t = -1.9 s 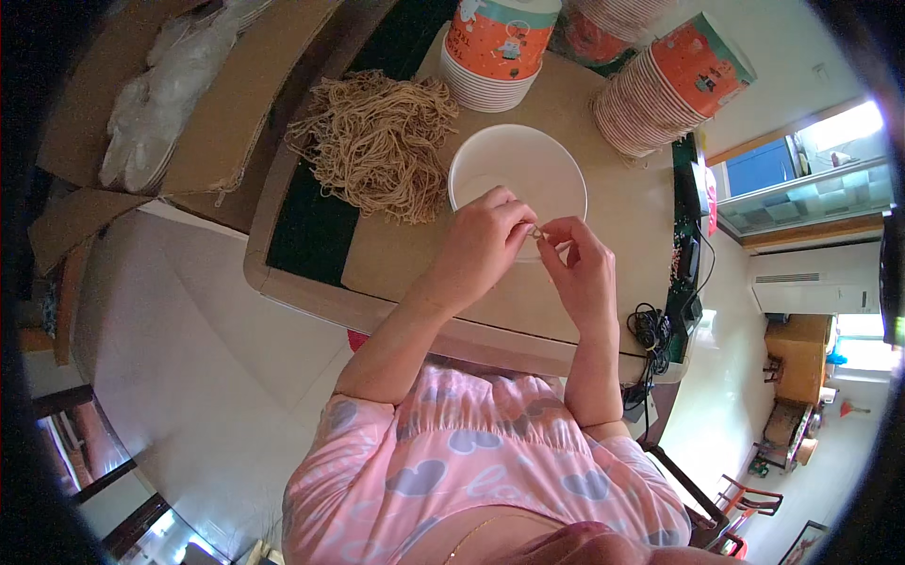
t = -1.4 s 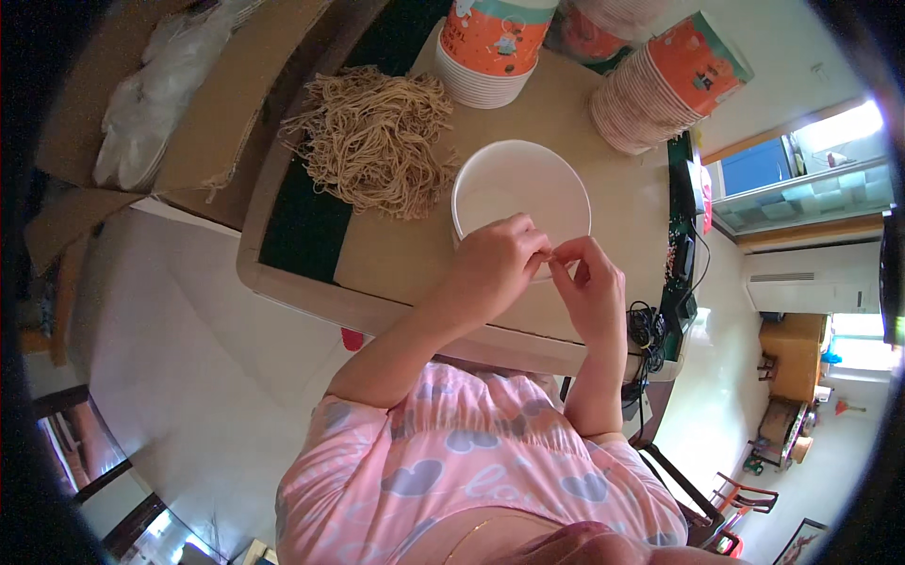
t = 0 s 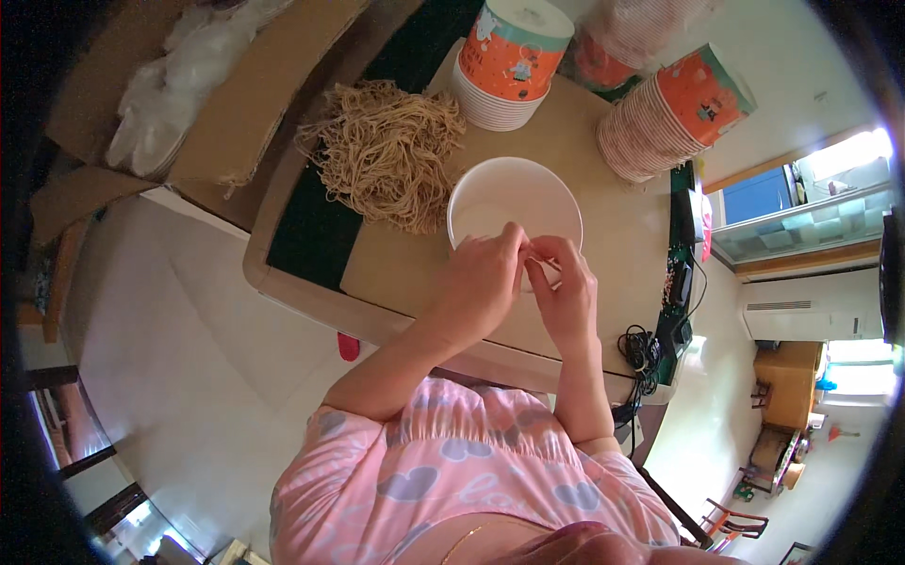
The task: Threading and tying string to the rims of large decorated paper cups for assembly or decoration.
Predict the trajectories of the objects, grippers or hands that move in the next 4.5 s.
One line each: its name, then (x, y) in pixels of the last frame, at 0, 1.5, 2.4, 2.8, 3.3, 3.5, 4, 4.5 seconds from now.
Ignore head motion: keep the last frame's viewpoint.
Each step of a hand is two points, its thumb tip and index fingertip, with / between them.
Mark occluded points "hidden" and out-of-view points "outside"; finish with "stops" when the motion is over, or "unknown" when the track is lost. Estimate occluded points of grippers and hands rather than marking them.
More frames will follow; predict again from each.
large white paper cup with orange print: (515, 212) (518, 213) (517, 213) (519, 212) (523, 213) (523, 217) (524, 226) (538, 229)
piece of tan string: (526, 250) (527, 251) (523, 242) (520, 243) (531, 242) (540, 254) (551, 278) (565, 278)
left hand: (524, 255)/(519, 249) (522, 248)/(520, 242) (516, 243)/(514, 237) (515, 237)/(510, 235) (528, 239)/(524, 236) (535, 244)/(530, 238) (558, 274)/(551, 269) (570, 270)/(560, 274)
right hand: (534, 260)/(540, 248) (533, 263)/(537, 259) (529, 254)/(531, 248) (529, 252)/(529, 250) (534, 250)/(537, 243) (559, 250)/(564, 245) (561, 278)/(568, 273) (567, 283)/(577, 271)

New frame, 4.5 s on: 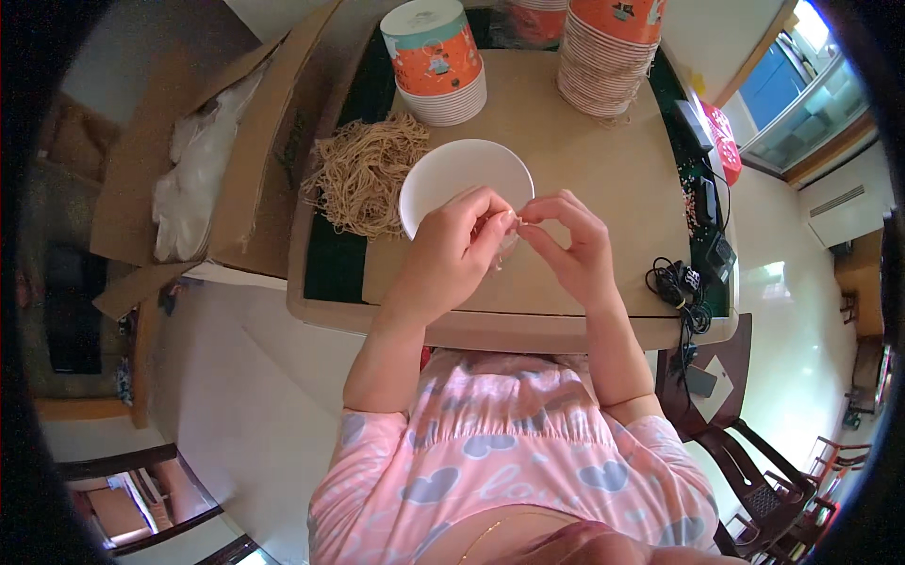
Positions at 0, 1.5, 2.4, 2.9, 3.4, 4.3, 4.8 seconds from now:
large white paper cup with orange print: (467, 191) (474, 207) (485, 162) (502, 164) (484, 163) (496, 155) (491, 155)
piece of tan string: (513, 226) (486, 224) (449, 190) (482, 241) (563, 252) (496, 186) (494, 189)
left hand: (507, 216)/(503, 223) (425, 205)/(442, 221) (421, 221)/(432, 212) (465, 246)/(467, 221) (514, 207)/(514, 199) (522, 198)/(527, 183) (517, 199)/(522, 178)
right hand: (524, 231)/(526, 216) (543, 231)/(533, 221) (513, 140)/(499, 120) (526, 295)/(525, 292) (600, 339)/(612, 337) (557, 216)/(557, 196) (539, 219)/(533, 204)

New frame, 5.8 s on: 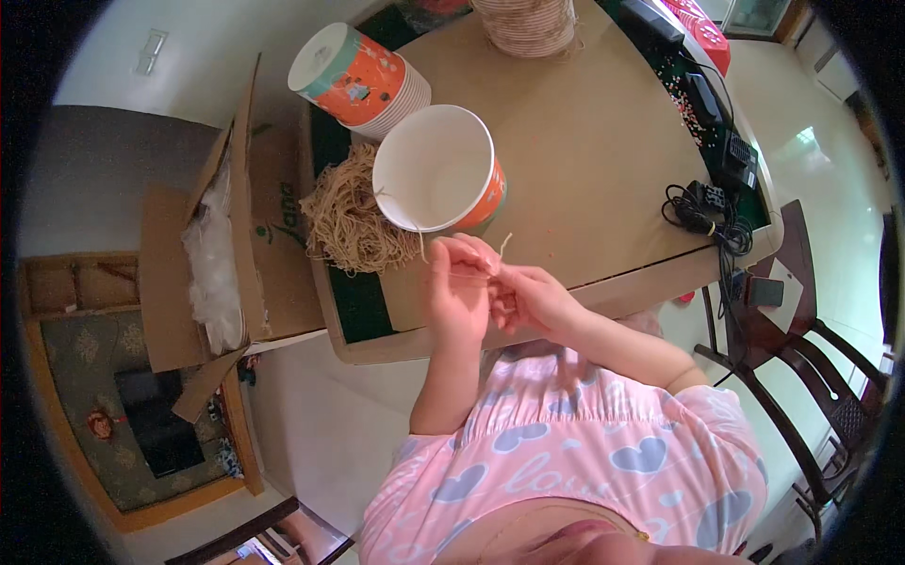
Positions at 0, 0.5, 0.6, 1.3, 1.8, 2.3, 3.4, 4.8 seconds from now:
large white paper cup with orange print: (440, 171) (442, 168) (442, 168) (442, 168) (442, 168) (444, 170) (445, 173) (427, 191)
piece of tan string: (424, 250) (500, 251) (503, 214) (514, 232) (522, 222) (506, 225) (479, 239) (471, 246)
left hand: (427, 247)/(469, 262) (493, 253)/(495, 246) (472, 261)/(468, 248) (513, 182)/(511, 177) (508, 167)/(496, 190) (490, 190)/(484, 168) (476, 180)/(480, 168) (458, 270)/(455, 237)
right hand: (498, 265)/(479, 288) (552, 166)/(526, 175) (562, 157)/(538, 168) (517, 200)/(518, 182) (517, 187)/(518, 182) (513, 168)/(517, 164) (496, 178)/(501, 174) (487, 181)/(487, 175)

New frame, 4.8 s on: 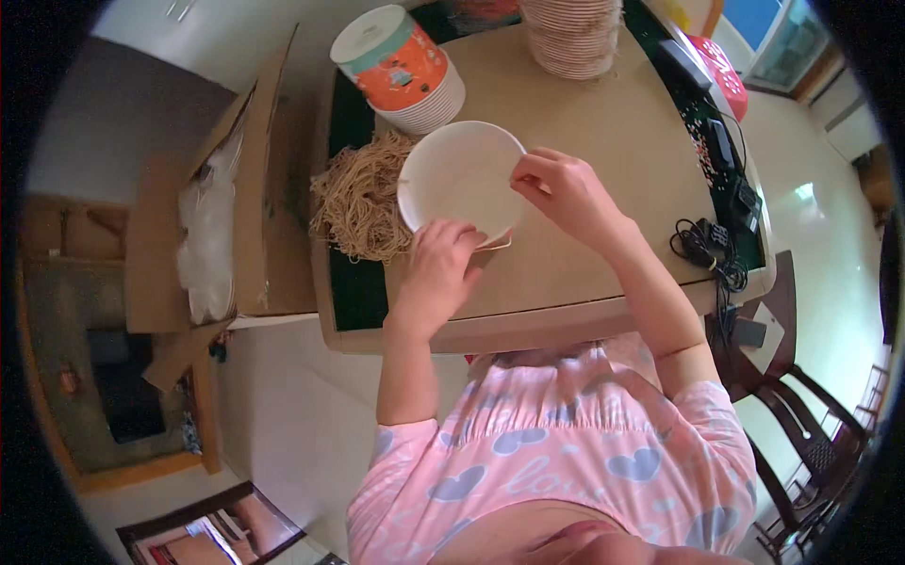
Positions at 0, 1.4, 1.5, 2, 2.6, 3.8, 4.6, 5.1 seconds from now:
large white paper cup with orange print: (462, 185) (472, 212) (478, 210) (476, 199) (480, 198) (481, 193) (455, 209) (456, 207)
piece of tan string: (493, 246) (464, 266) (474, 265) (537, 223) (544, 218) (539, 198) (518, 200) (519, 202)
left hand: (474, 269)/(478, 236) (449, 256)/(449, 249) (440, 242)/(440, 237) (547, 245)/(535, 216) (532, 231)/(529, 226) (538, 226)/(535, 220) (511, 194)/(519, 201) (510, 210)/(512, 204)
right hand: (519, 185)/(521, 180) (547, 223)/(547, 220) (547, 223)/(547, 219) (545, 225)/(544, 219) (555, 206)/(549, 208) (546, 198)/(543, 194) (527, 209)/(521, 195) (526, 206)/(527, 201)

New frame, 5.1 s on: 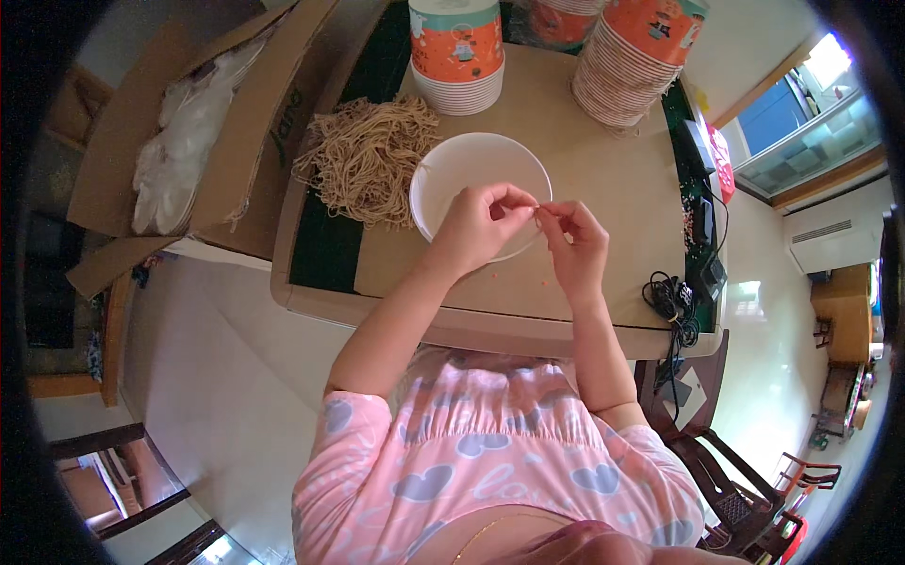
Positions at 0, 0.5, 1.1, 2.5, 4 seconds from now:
piece of tan string: (536, 209) (526, 207) (515, 214) (509, 211) (509, 205)
left hand: (528, 213)/(530, 209) (519, 199)/(523, 194) (503, 214)/(503, 207) (499, 214)/(496, 206) (499, 213)/(495, 206)
right hand: (539, 215)/(541, 211) (535, 212)/(538, 209) (524, 227)/(532, 208) (515, 222)/(521, 206) (517, 214)/(523, 205)

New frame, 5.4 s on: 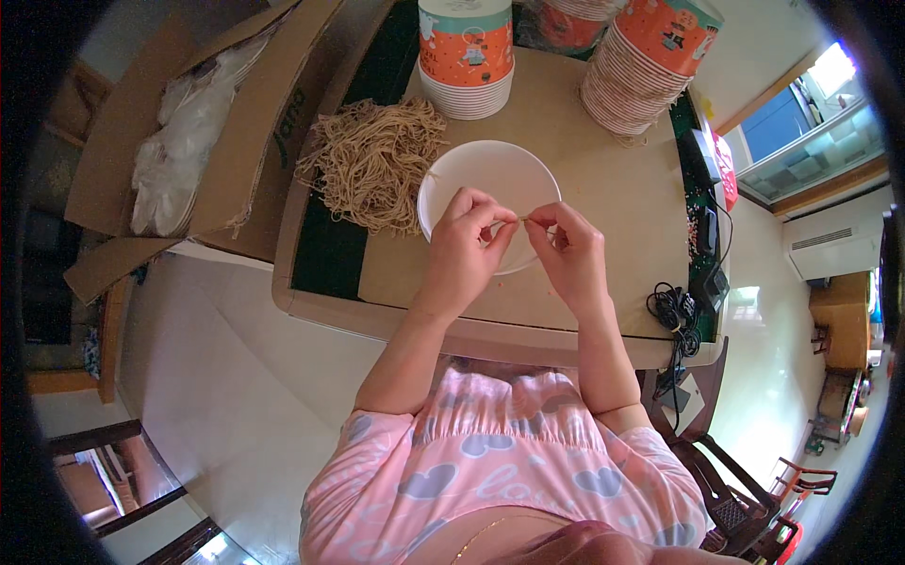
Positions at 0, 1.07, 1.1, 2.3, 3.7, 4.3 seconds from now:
large white paper cup with orange print: (489, 198) (490, 198) (490, 198) (491, 197) (490, 195) (485, 252)
piece of tan string: (522, 219) (524, 216) (524, 216) (520, 214) (521, 211) (551, 195)
left hand: (512, 227)/(509, 218) (516, 222)/(515, 213) (516, 223)/(515, 214) (509, 214)/(506, 208) (516, 210)/(507, 210) (540, 162)/(540, 180)
right hand: (531, 226)/(535, 221) (533, 223)/(534, 220) (533, 223)/(534, 220) (533, 224)/(537, 221) (527, 224)/(531, 221) (556, 228)/(562, 226)

